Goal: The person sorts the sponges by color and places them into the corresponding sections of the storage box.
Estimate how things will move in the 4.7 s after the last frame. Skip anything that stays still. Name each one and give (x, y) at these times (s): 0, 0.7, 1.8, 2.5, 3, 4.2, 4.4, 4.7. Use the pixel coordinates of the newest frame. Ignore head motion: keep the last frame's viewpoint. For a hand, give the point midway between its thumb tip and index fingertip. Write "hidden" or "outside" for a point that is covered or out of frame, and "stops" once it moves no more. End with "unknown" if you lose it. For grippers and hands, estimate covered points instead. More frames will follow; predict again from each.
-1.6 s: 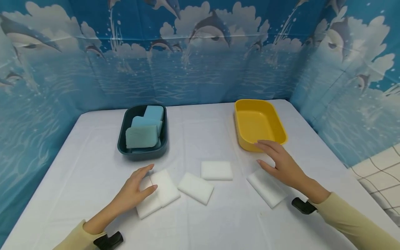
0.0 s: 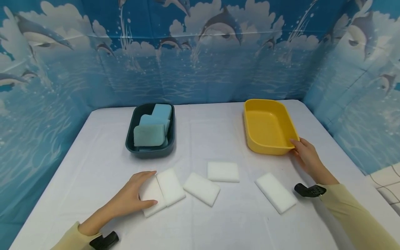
white sponge: (152, 195) (152, 197) (155, 191) (190, 168) (205, 156) (237, 135) (241, 133) (247, 127)
left hand: (163, 186) (162, 197) (164, 189) (197, 167) (212, 155) (243, 134) (248, 131) (254, 126)

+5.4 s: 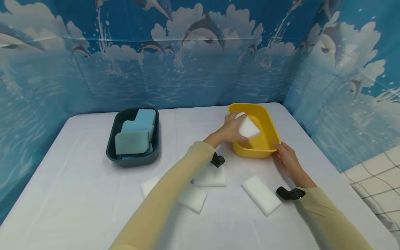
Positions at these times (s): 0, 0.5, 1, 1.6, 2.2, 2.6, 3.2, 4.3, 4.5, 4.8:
white sponge: (248, 126) (252, 127) (253, 128) (251, 137) (247, 136) stops
left hand: (254, 127) (258, 128) (260, 129) (260, 129) (252, 131) (244, 134) (226, 140) (179, 170) (176, 175) (171, 181)

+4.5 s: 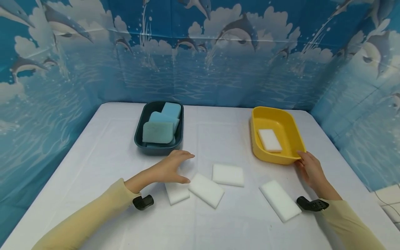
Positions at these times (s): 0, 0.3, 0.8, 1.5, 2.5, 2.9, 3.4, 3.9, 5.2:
white sponge: (177, 191) (177, 191) (177, 191) (180, 188) (184, 180) (197, 173) (217, 164) (237, 151) (264, 142)
left hand: (198, 169) (193, 174) (189, 183) (187, 185) (194, 177) (206, 170) (226, 161) (244, 149) (273, 140)

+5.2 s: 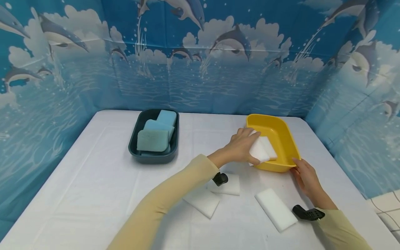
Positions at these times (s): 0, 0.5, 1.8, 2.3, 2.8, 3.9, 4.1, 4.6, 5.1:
white sponge: (258, 149) (264, 146) (269, 147) (265, 147) stops
left hand: (267, 147) (273, 145) (279, 144) (275, 146) (267, 148) (237, 155) (231, 155) (218, 160) (211, 166)

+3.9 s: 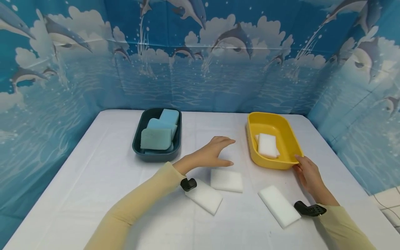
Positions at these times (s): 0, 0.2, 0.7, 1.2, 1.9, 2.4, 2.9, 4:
left hand: (240, 152) (233, 153) (220, 157) (214, 164) (210, 177) (207, 187) stops

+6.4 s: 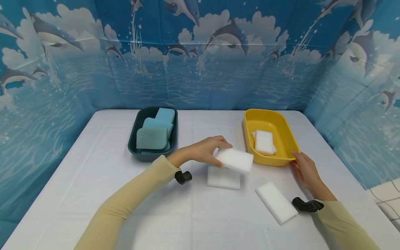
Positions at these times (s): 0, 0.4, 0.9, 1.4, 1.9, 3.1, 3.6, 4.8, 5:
white sponge: (234, 159) (238, 155) (243, 152) (248, 150) (253, 146) (262, 137) (266, 134) (270, 136) (270, 136)
left hand: (234, 157) (238, 153) (243, 150) (248, 147) (253, 145) (262, 137) (265, 134) (270, 124) (268, 125)

